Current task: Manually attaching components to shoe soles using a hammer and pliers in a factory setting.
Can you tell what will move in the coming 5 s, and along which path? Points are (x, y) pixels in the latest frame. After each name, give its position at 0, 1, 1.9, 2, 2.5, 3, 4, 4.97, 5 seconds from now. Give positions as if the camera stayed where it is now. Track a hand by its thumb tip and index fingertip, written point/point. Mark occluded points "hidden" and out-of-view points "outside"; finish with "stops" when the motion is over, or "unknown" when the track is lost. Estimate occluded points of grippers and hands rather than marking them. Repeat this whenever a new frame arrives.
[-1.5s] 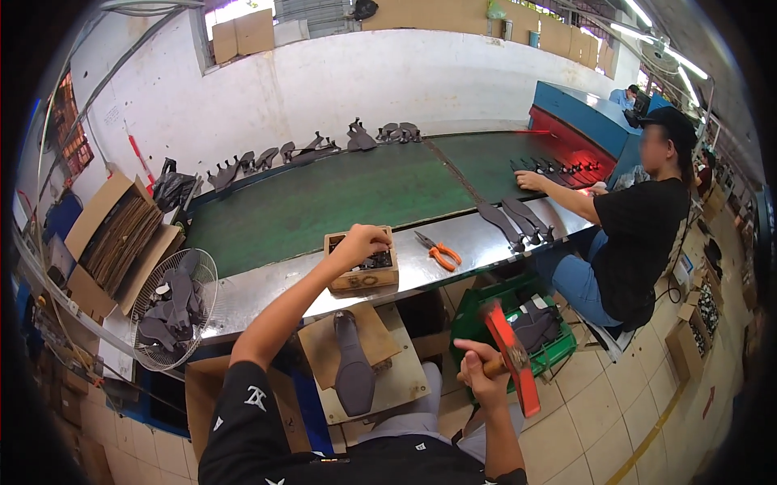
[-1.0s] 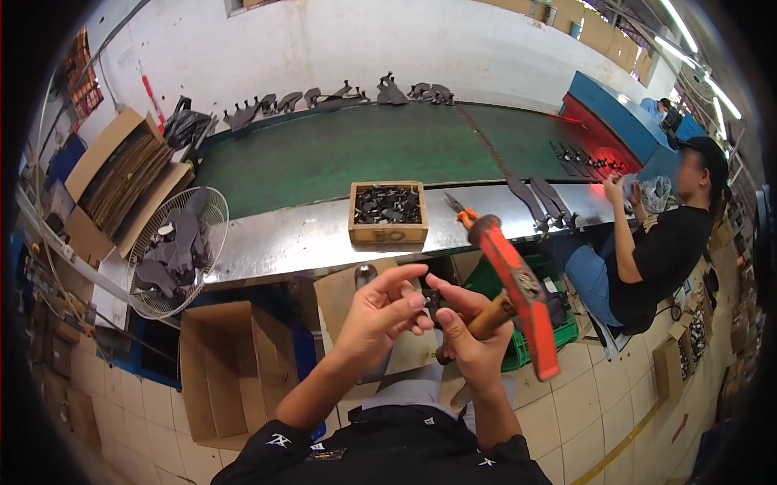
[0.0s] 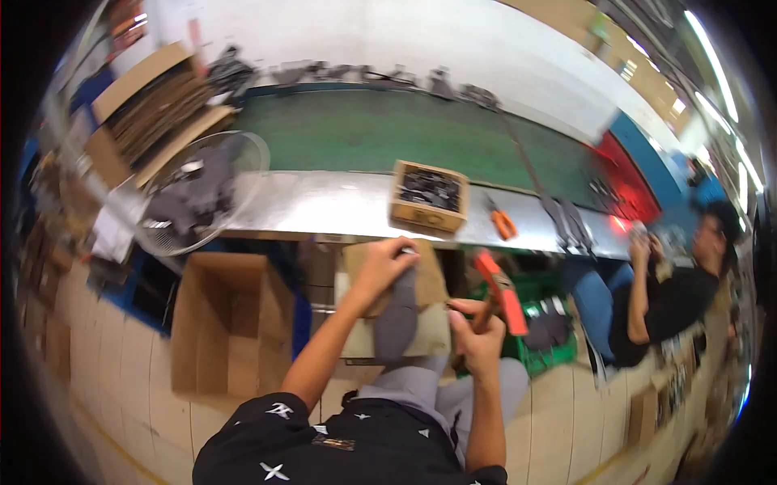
red-headed hammer with wooden handle: (492, 303) (453, 248) (467, 250) (466, 263) (511, 270) (467, 270) (424, 293) stops
dark gray heeled shoe sole: (398, 306) (422, 317) (416, 319) (417, 318) (417, 320) (419, 319) (442, 445) (454, 440) (454, 440)
small black heel tip: (448, 306) (427, 258) (418, 263) (420, 262) (418, 265) (419, 263) (499, 412) (490, 390) (489, 390)
left hand: (421, 258)/(417, 248) (427, 269)/(424, 258) (420, 271)/(418, 261) (420, 272)/(418, 261) (424, 292)/(400, 238) (424, 290)/(409, 243) (486, 416)/(491, 429) (487, 400)/(488, 427) (488, 401)/(488, 428)
right hand: (457, 315)/(458, 306) (434, 261)/(434, 255) (459, 273)/(459, 254) (463, 285)/(463, 260) (488, 299)/(488, 273) (469, 293)/(469, 279) (493, 422)/(493, 397) (510, 386)/(473, 390) (511, 387)/(473, 390)

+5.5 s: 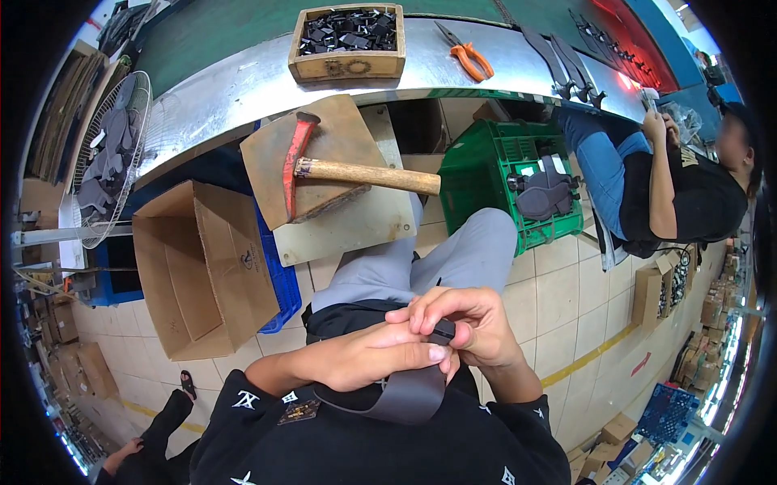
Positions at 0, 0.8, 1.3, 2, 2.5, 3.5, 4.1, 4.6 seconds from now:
red-headed hammer with wooden handle: (336, 172) (336, 172) (336, 172) (336, 172) (336, 172) (336, 172) (336, 172) (435, 185)
dark gray heeled shoe sole: (403, 394) (401, 412) (402, 437) (409, 358) (447, 395) (113, 155) hidden hidden
dark gray heeled shoe sole: (549, 61) (549, 61) (549, 61) (549, 61) (549, 61) (560, 69) (538, 41) (356, 116)
small black heel tip: (443, 331) (461, 360) (467, 389) (480, 360) (491, 332) hidden hidden hidden
left hand: (442, 348)/(448, 376) (454, 377)/(446, 408) (451, 406)/(446, 429) (432, 311)/(433, 297) (465, 367)/(499, 322) (84, 159)/(97, 141) (314, 95)/(281, 47) (341, 189)/(273, 92)
right hand: (468, 337)/(422, 327) (462, 376)/(447, 338) (466, 406)/(452, 373) (428, 300)/(420, 262) (479, 346)/(487, 280) (572, 77)/(586, 81) (547, 29)/(538, 29) (377, 150)/(374, 121)

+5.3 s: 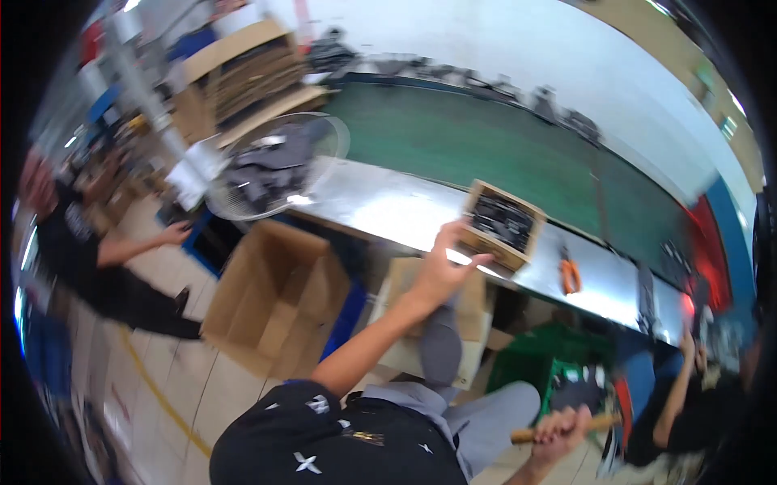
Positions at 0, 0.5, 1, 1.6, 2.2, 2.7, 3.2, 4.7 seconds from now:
red-headed hammer with wooden handle: (597, 423) (595, 395) (590, 362) (581, 394) (583, 369) (557, 387) (495, 270) (482, 291)
small black heel tip: hidden hidden hidden hidden (517, 292) (496, 375) (461, 283) (453, 286)
left hand: (487, 256)/(470, 224) (486, 222)/(486, 218) (492, 213)/(491, 212) (486, 227)/(490, 218) (502, 295)/(510, 285) (466, 345)/(468, 322) (453, 293)/(450, 278) (451, 299)/(455, 281)
right hand: (588, 408)/(567, 425) (573, 370)/(558, 389) (564, 370)/(556, 387) (555, 382)/(544, 403) (551, 361)/(542, 345) (494, 380)/(506, 371) (464, 291)/(470, 278) (483, 324)/(489, 296)

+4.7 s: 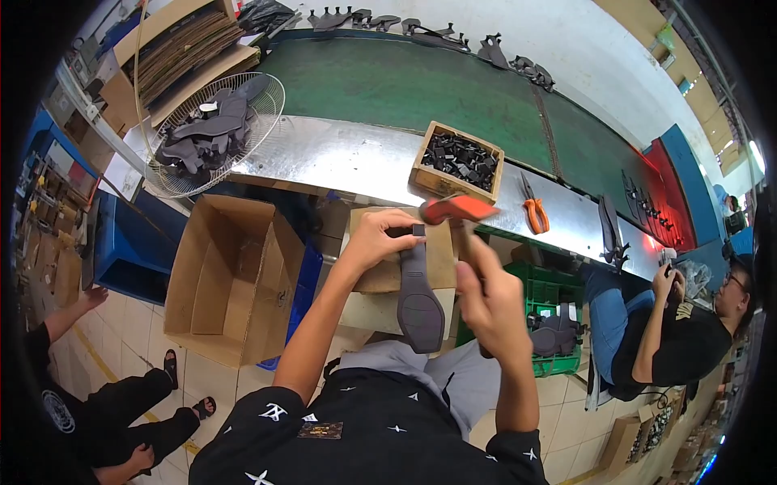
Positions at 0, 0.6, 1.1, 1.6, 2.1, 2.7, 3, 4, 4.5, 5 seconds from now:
red-headed hammer with wooden handle: (461, 230) (455, 245) (419, 270) (425, 275) (425, 275) (425, 275) (425, 275) (425, 275) (549, 367) (547, 344)
dark gray heeled shoe sole: (418, 295) (421, 295) (412, 414) (424, 445) (429, 458) (520, 354) (546, 311) stops
dark gray heeled shoe sole: (607, 229) (607, 229) (607, 229) (607, 229) (607, 229) (607, 229) (607, 229) (390, 329) (447, 274) (447, 274)
small black heel tip: (419, 230) (420, 235) (441, 356) (467, 397) (478, 417) hidden hidden hidden hidden hidden
left hand: (419, 245)/(420, 225) (416, 261)/(409, 209) (438, 376)/(426, 375) (461, 411)/(469, 428) (471, 430)/(464, 449) (498, 345)/(493, 321) (488, 352)/(490, 336) (413, 293)/(383, 234) (435, 203)/(416, 164) (453, 156)/(454, 151)
right hand: (467, 267)/(468, 235) (462, 277)/(462, 255) (424, 280)/(428, 251) (498, 399)/(445, 395) (510, 419)/(458, 416) (564, 340)/(566, 329) (586, 309)/(594, 302) (448, 283)/(480, 236) (514, 361)/(521, 356) (531, 327)/(522, 319)

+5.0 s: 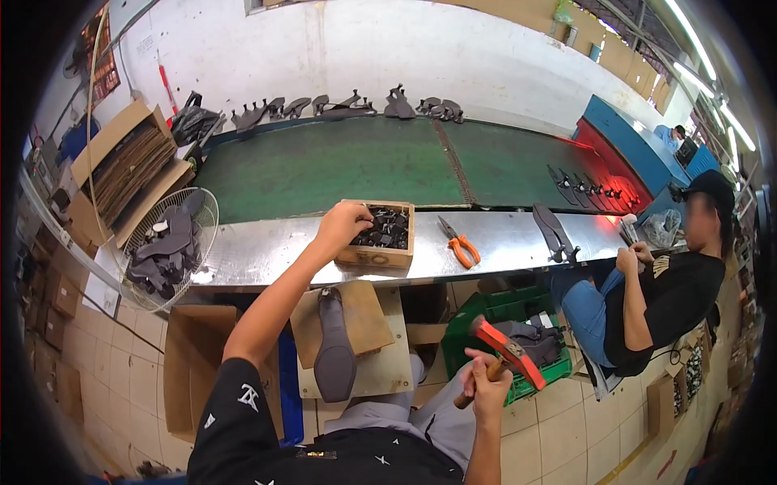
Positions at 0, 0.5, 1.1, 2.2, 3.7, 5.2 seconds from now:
red-headed hammer with wooden handle: (499, 365) (439, 333) (393, 295) (350, 296) (409, 282) (356, 339)
dark gray heeled shoe sole: (334, 346) (334, 346) (317, 358) (338, 359) (335, 359) outside
small black heel tip: hidden (379, 324) (353, 313) (338, 303) (338, 306) outside
left hand: (363, 227)/(363, 221) (376, 332)/(370, 323) (334, 307)/(316, 288) (345, 311)/(339, 298) (348, 330)/(306, 282) outside
right hand: (476, 355)/(467, 351) (394, 336)/(388, 323) (358, 319)/(357, 312) (348, 303)/(342, 287) (379, 313)/(379, 281) outside/(426, 480)

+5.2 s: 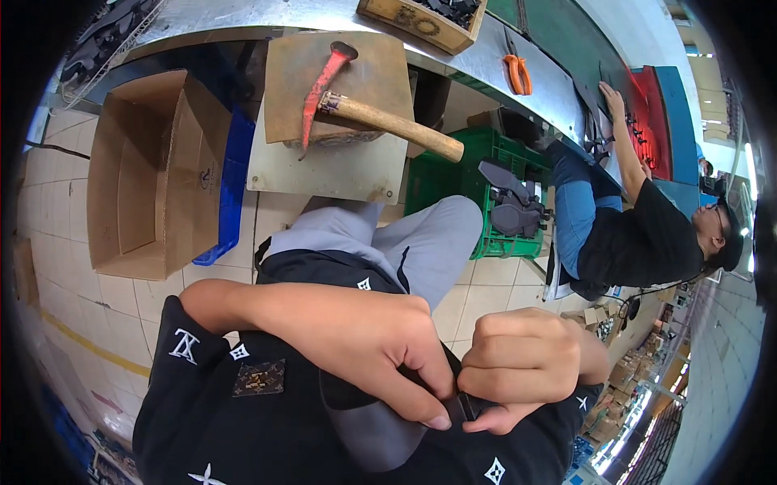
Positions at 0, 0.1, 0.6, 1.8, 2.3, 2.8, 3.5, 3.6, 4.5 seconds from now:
red-headed hammer with wooden handle: (359, 113) (359, 113) (359, 113) (349, 109) (524, 240) (515, 196) (546, 179) (540, 141) (367, 56)
dark gray heeled shoe sole: (376, 424) (375, 425) (206, 83) hidden hidden hidden hidden hidden hidden
dark gray heeled shoe sole: (588, 119) (588, 119) (588, 119) (274, 181) (355, 81) (355, 81) (355, 81) (355, 81) (347, 142)
small black heel tip: hidden hidden hidden hidden hidden hidden (469, 131) (463, 101) hidden
left hand: (424, 423)/(438, 415) (417, 428)/(428, 418) outside (246, 95)/(278, 65) outside outside (439, 128)/(445, 123) (401, 101)/(386, 77) (356, 71)/(353, 50)
right hand: (459, 404)/(466, 379) (460, 405)/(466, 378) (567, 122)/(574, 121) (387, 133)/(393, 97) (496, 230)/(486, 237) (497, 197)/(486, 205) (467, 147)/(483, 120) (464, 122)/(470, 101) (376, 67)/(373, 48)

